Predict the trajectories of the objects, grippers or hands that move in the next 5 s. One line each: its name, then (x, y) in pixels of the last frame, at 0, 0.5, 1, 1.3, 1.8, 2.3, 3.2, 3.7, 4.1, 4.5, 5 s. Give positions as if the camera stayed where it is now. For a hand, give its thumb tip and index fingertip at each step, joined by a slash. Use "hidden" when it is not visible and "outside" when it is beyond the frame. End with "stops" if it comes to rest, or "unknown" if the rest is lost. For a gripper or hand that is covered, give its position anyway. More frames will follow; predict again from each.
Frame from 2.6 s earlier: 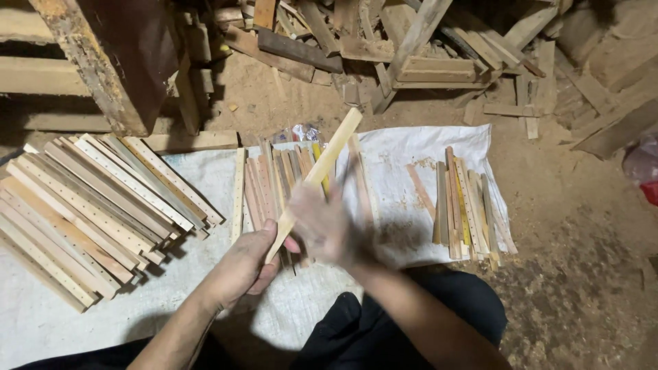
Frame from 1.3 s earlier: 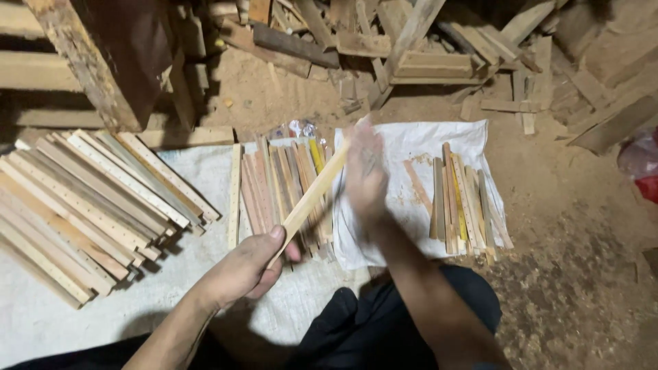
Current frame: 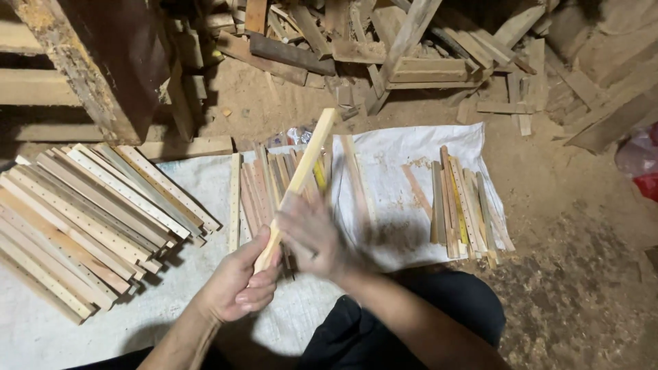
pale yellow wooden slat: (295, 192) (311, 218) (290, 210) (303, 219) (288, 205) (292, 235) (278, 229) (287, 232) (292, 233) (285, 236) (284, 233)
piece of sandpaper: (293, 218) (359, 165) (313, 200) (353, 163) (300, 209) (347, 163) (300, 191) (331, 163) (337, 162) (316, 185) (327, 168)
left hand: (264, 231)/(276, 264) (282, 237)/(311, 265) (274, 241)/(271, 267) (278, 243)/(273, 276) (266, 228)/(270, 261) (277, 257)/(287, 228) (279, 256)/(288, 253) (284, 260)/(286, 261) (289, 260)/(293, 261) (290, 263)/(295, 260) (286, 268)/(285, 267)
right hand: (293, 229)/(292, 203) (344, 163)/(344, 141) (309, 197)/(312, 169) (333, 168)/(340, 144) (292, 219)/(285, 199) (353, 157)/(342, 160) (290, 202)/(280, 191) (315, 174)/(306, 171) (324, 172)/(318, 160) (306, 191)/(300, 178) (316, 185)/(308, 170)

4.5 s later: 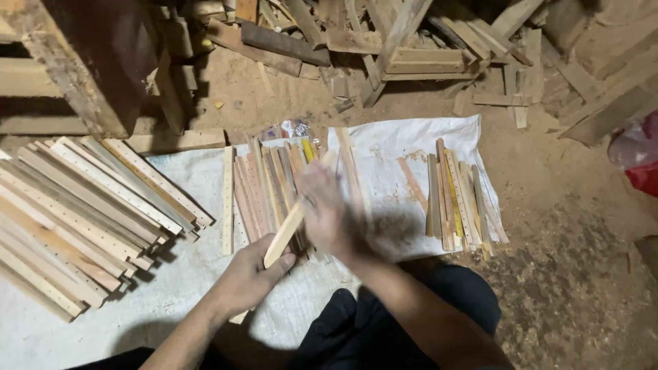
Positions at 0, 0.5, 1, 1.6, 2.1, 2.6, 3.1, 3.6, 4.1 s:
piece of sandpaper: (316, 183) (327, 166) (314, 182) (338, 160) (313, 182) (327, 166) (334, 163) (348, 148) (327, 170)
left hand: (291, 262)/(295, 258) (286, 267)/(286, 266) (285, 264)/(285, 261) (282, 257)/(294, 245) (280, 258)/(271, 262) (294, 265)/(297, 264) (288, 264)/(296, 256) (291, 273)/(291, 272) (285, 280)/(286, 271)
right hand: (306, 189)/(300, 176) (316, 183)/(308, 168) (295, 202)/(289, 182) (326, 167)/(329, 144) (290, 196)/(289, 187) (311, 183)/(305, 171) (326, 175)/(321, 156) (341, 164)/(342, 174) (313, 183)/(311, 182)

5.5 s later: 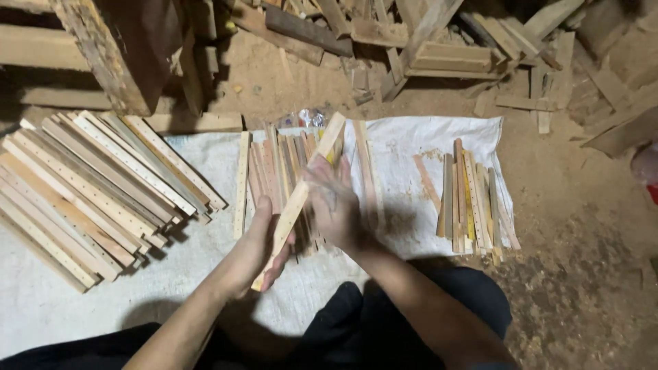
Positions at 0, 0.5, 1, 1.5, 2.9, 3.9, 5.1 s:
pale yellow wooden slat: (298, 201) (296, 202) (287, 204) (193, 197) (290, 216) (291, 238) (296, 235)
piece of sandpaper: (322, 179) (335, 172) (314, 189) (315, 188) (343, 162) (351, 171) (356, 166)
left hand: (256, 201)/(292, 250) (290, 242)/(276, 240) (277, 232)/(270, 227) (259, 202)/(251, 199) (285, 240)/(293, 241) (284, 229)/(289, 254) (287, 228)/(315, 239)
right hand: (306, 196)/(299, 183) (322, 186)/(314, 165) (297, 192)/(290, 186) (299, 189)/(300, 191) (322, 175)/(318, 159) (339, 180)/(342, 150) (347, 165)/(344, 153)

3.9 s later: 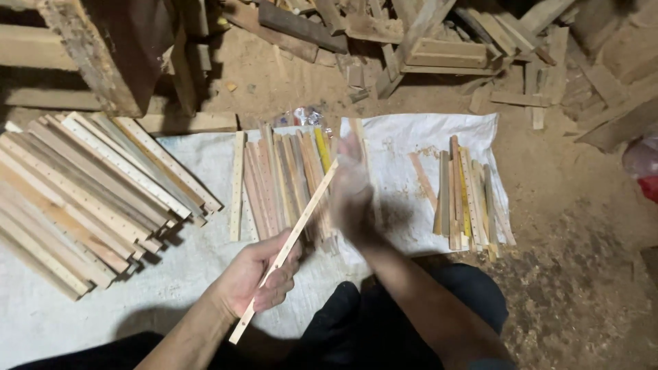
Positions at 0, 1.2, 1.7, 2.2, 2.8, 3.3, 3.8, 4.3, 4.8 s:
pale yellow wooden slat: (291, 242) (297, 238) (288, 227) (282, 231) (286, 240) (218, 176) (166, 192) (102, 173) (106, 185)
piece of sandpaper: (350, 173) (355, 168) (342, 168) (294, 207) (314, 173) (292, 178) (208, 219) (129, 191) (275, 183)
left hand: (283, 233)/(288, 258) (287, 231)/(314, 242) (280, 230)/(295, 237) (271, 232)/(283, 257) (266, 230)/(284, 259) (229, 208)/(230, 209) (173, 215)/(176, 217) (121, 198)/(119, 197) (237, 192)/(238, 188)
right hand: (337, 182)/(340, 152) (346, 167)/(343, 155) (328, 178)/(325, 158) (283, 213)/(277, 190) (304, 180)/(309, 154) (283, 186)/(276, 195) (191, 232)/(203, 246) (129, 214)/(144, 212) (265, 188)/(271, 211)

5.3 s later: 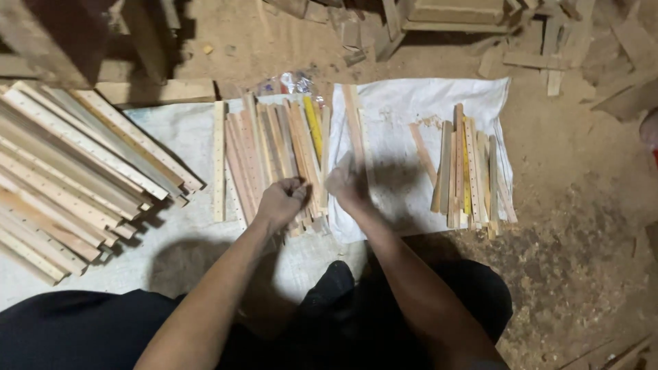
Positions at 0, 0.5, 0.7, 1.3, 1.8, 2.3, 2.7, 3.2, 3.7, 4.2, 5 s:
piece of sandpaper: (340, 173) (335, 168) (341, 168) (347, 167) (349, 141) (335, 136) (338, 112) (327, 138) (272, 220) (380, 134) (372, 132)
light orange wooden slat with holes: (306, 159) (306, 159) (306, 159) (308, 159) (330, 137) (297, 171) (278, 189) (275, 204) (279, 185) (280, 172) (258, 160)
left hand: (308, 194)/(308, 192) (319, 195)/(306, 191) (320, 190)/(306, 192) (327, 195)/(314, 188) (316, 171)/(322, 177) (286, 220)/(280, 218) (256, 249)/(259, 243) (261, 260)/(270, 266) (264, 258)/(271, 266) (257, 246)/(262, 244) (246, 241)/(254, 241)
right hand: (326, 173)/(331, 179) (331, 169)/(331, 186) (336, 168)/(333, 186) (342, 161)/(340, 174) (346, 137)/(341, 143) (313, 150)/(308, 143) (310, 141)/(306, 115) (300, 163)/(292, 156) (268, 227)/(271, 233) (375, 134)/(361, 147) (369, 123)/(364, 132)

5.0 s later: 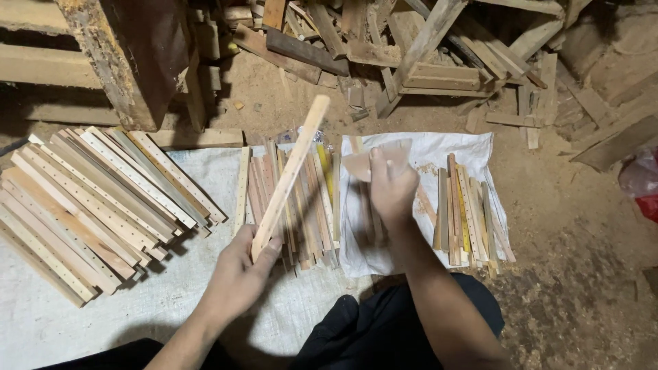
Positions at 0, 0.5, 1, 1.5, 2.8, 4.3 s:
piece of sandpaper: (376, 161) (300, 216) (368, 148) (347, 168) (305, 241) (327, 201)
light orange wooden slat with holes: (288, 182) (306, 188) (315, 212) (310, 213) (311, 200) (273, 217)
left hand: (275, 246)/(280, 248) (282, 258)/(288, 235) (295, 259)/(299, 269) (270, 234)/(306, 262) (275, 248)/(288, 258) (264, 230)/(280, 199)
right hand: (374, 155)/(370, 162) (288, 224)/(282, 214) (344, 166)/(345, 147) (332, 184)/(335, 163) (290, 241)/(288, 236) (323, 186)/(328, 196)

